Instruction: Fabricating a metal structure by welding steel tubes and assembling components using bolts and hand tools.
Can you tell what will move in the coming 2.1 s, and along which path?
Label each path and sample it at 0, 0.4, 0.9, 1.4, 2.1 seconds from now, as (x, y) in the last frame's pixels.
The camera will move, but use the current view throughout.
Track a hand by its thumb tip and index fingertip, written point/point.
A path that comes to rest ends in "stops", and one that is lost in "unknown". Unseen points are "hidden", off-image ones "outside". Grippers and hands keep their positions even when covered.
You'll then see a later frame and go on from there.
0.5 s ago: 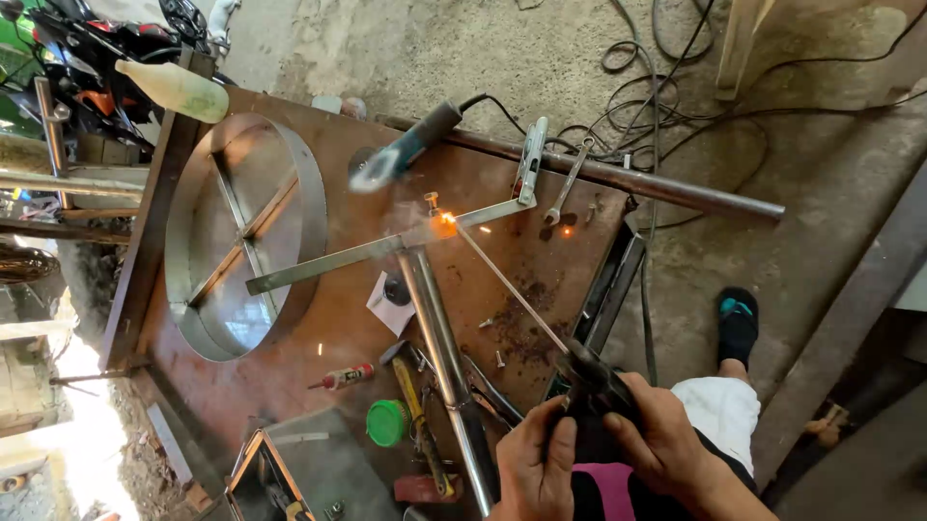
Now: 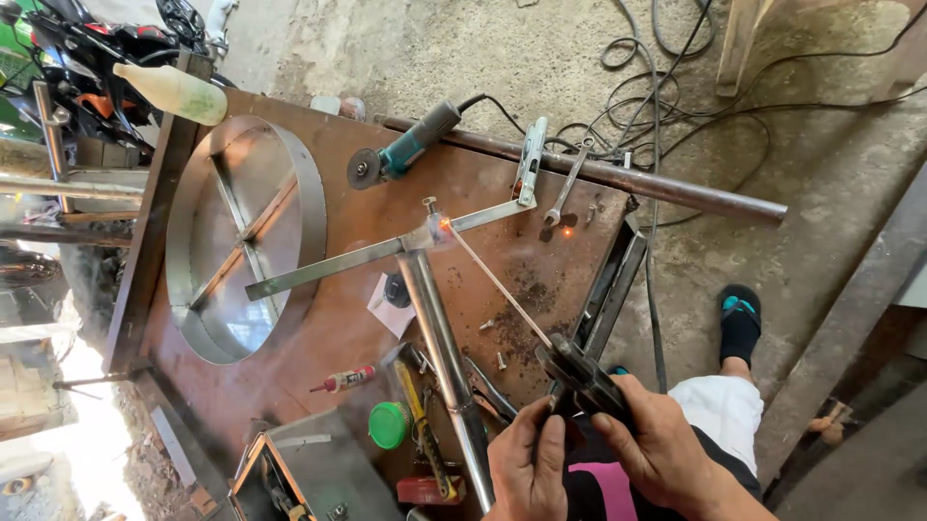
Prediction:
black electrode holder with welding rod: (584, 378) (574, 382) (791, 236) outside (482, 165)
left hand: (553, 420)/(556, 400) (542, 422)/(549, 397) (633, 303)/(630, 301) (673, 411)/(671, 428) (802, 397)/(815, 416)
right hand: (598, 417)/(597, 390) (590, 424)/(591, 396) (784, 272)/(772, 270) outside (501, 155)/(482, 163)

